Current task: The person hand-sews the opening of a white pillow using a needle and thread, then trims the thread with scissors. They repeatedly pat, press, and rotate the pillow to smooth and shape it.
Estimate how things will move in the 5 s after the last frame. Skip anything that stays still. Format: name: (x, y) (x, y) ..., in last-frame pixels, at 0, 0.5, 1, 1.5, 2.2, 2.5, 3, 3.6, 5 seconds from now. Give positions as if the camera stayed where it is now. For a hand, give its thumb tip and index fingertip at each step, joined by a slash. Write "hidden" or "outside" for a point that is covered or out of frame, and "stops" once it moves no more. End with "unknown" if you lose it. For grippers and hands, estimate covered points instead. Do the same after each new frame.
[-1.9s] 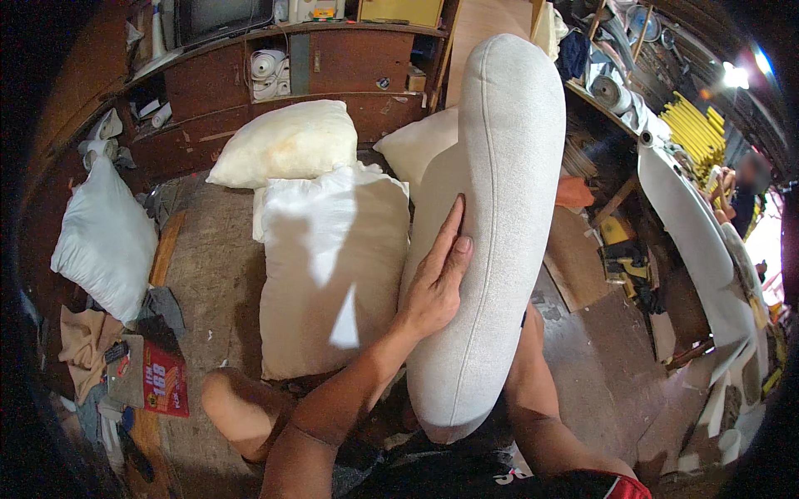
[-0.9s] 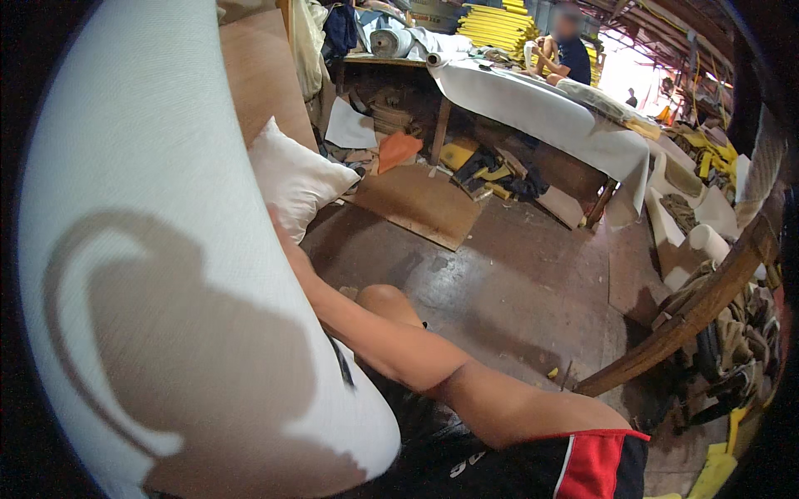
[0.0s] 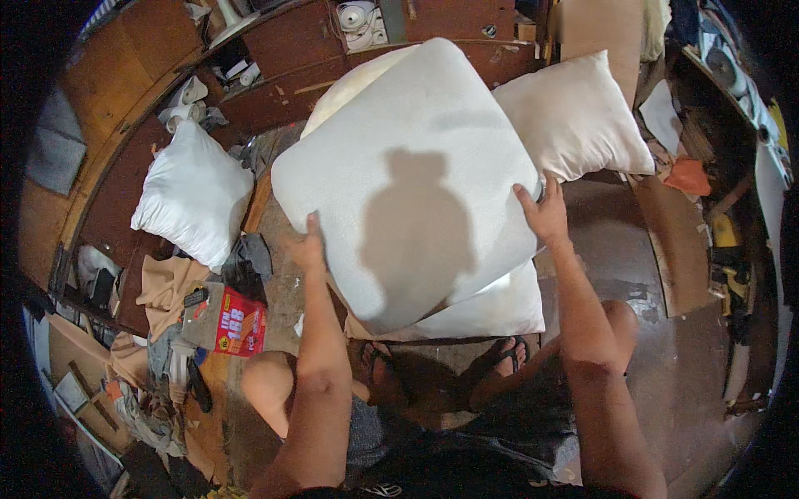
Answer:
off-white cushion with black strips: (406, 185) (399, 155) (382, 128) (384, 133) (371, 136) (386, 139) (379, 149) (388, 141) (391, 138)
left hand: (318, 214)/(294, 219) (276, 206)/(284, 203) (142, 260)/(148, 210) (129, 142)/(142, 85) (171, 121)/(173, 54) (180, 139)/(180, 54) (152, 176)/(172, 94) (156, 200)/(165, 112) (198, 258)/(227, 158)
right hand: (516, 189)/(541, 177) (541, 161)/(554, 153) (497, 176)/(537, 163) (434, 161)/(460, 126) (480, 104)/(505, 110) (412, 20)/outside (536, 87)/(547, 77) (547, 74)/(555, 78) outside

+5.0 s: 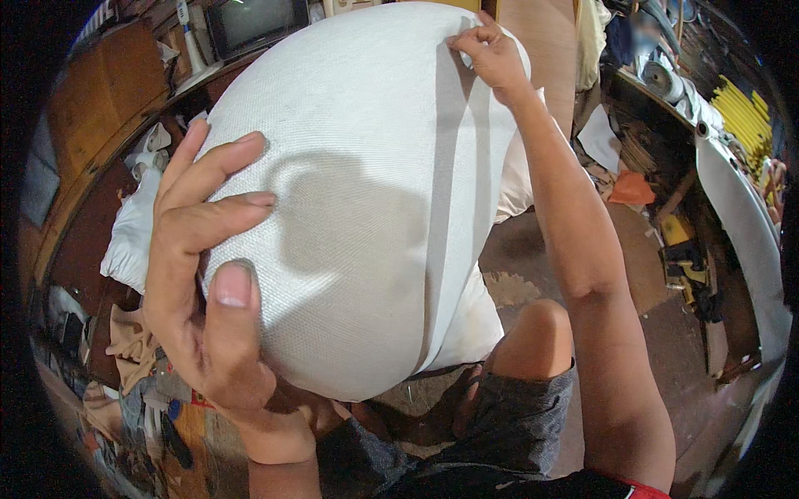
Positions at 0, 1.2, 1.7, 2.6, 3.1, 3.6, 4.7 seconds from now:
off-white cushion with black strips: (362, 193) (370, 185) (399, 171) (473, 248) (428, 248) (394, 269) (387, 269)
left hand: (259, 270)/(267, 205) (205, 137)/(213, 96) (313, 202)/(287, 142) (418, 374)/(401, 303) (454, 364)/(457, 313) (448, 361)/(459, 323) (392, 348)/(353, 355)
right hand: (455, 41)/(462, 44) (462, 268)/(456, 276) (451, 294)/(436, 301) (507, 192)/(480, 200) (520, 226)/(493, 235) (502, 238)/(518, 232) (446, 190)/(457, 180)

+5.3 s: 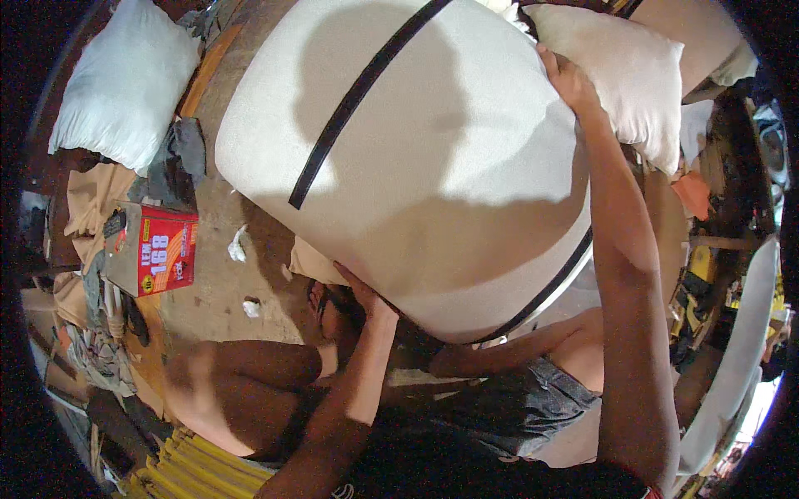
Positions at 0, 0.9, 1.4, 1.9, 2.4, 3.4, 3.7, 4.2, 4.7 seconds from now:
off-white cushion with black strips: (412, 156) (419, 159) (414, 156) (407, 165) (411, 163) (435, 156) (439, 154) (460, 151) (451, 147)
left hand: (334, 262)/(355, 238) (349, 247)/(356, 243) (338, 218)/(315, 221) (351, 235)/(332, 231) (356, 232)/(343, 227) (345, 228)/(346, 226) (328, 219)/(339, 206) (326, 205)/(316, 202) (351, 196)/(308, 200)
right hand: (538, 45)/(547, 51) (428, 236)/(446, 183) (440, 182)/(438, 155) (458, 10)/outside (345, 187)/(359, 131) (419, 242)/(421, 197) (402, 325)/(391, 300) (405, 302)/(409, 271) (506, 220)/(545, 179)

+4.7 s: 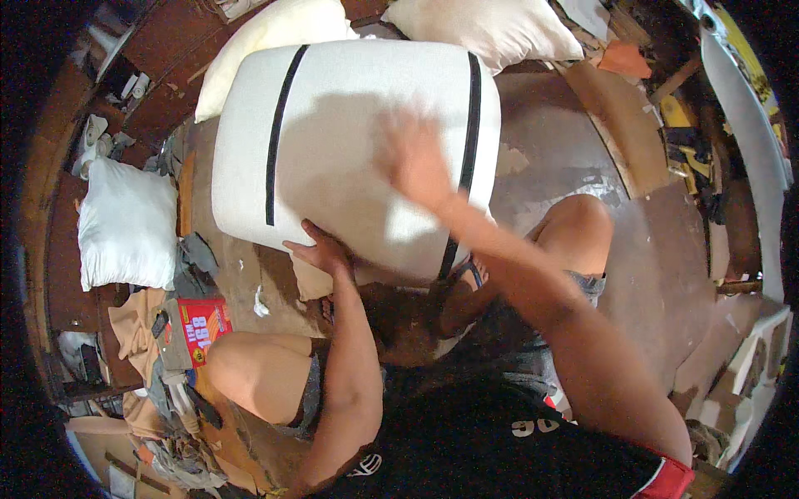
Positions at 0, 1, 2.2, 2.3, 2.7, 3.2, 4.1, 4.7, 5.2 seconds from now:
off-white cushion with black strips: (360, 152) (342, 111) (341, 66) (304, 62) (293, 69) (304, 24) (204, 119) (237, 61) (266, 101)
left hand: (307, 220)/(287, 241) (275, 173)/(257, 178) (236, 355)/(144, 182) (228, 349)/(142, 169) unknown
right hand: (381, 165)/(382, 123) (531, 127)/(512, 123) (461, 139)/(434, 108) (440, 235)/(462, 115) outside unknown

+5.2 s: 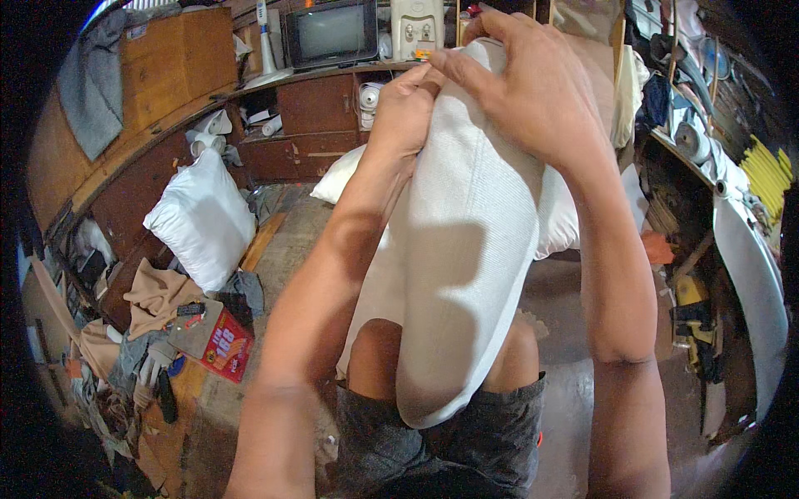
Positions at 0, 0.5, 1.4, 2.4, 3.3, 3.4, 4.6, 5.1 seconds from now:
off-white cushion with black strips: (469, 231) (459, 222) (467, 234) (468, 279) (441, 237) (443, 243) (439, 273) (457, 250)
left hand: (437, 60)/(456, 67) (386, 106)/(423, 85) (387, 223)/(427, 209) (423, 341)/(401, 307) (390, 231)/(428, 218) (393, 235)/(428, 220) (424, 376)/(384, 318) (434, 328)/(400, 265)
right hand: (453, 51)/(483, 29) (533, 69)/(505, 56) (523, 229)/(505, 215) (407, 438)/(419, 397) (448, 269)/(469, 209) (437, 288)/(456, 226) (499, 345)/(507, 294) (460, 397)/(468, 335)

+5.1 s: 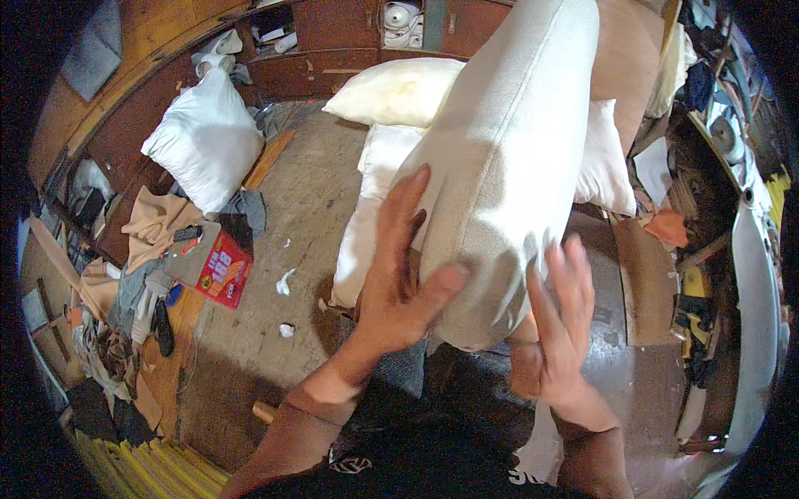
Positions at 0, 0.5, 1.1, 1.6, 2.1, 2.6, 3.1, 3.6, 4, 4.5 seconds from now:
off-white cushion with black strips: (499, 175) (504, 167) (432, 173) (332, 158) (420, 113) (550, 150) (453, 145) (419, 206) (461, 183) (480, 138)
left hand: (462, 266)/(427, 183) (460, 280)/(430, 210) (295, 285)/(276, 199) (242, 276)/(206, 243) (201, 141)/(216, 136) (348, 105)/(373, 112) (364, 112)/(394, 115) (337, 195)/(360, 188) (371, 203)/(405, 206) (380, 251)/(391, 202)
right hand: (476, 352)/(497, 281) (547, 67)/(521, 33) (521, 111)/(530, 81) (449, 247)/(423, 257) (585, 225)/(561, 211) (670, 302)/(675, 278) (435, 310)/(539, 227) (427, 446)/(446, 414) (456, 311)/(491, 203) (489, 347)/(555, 230)

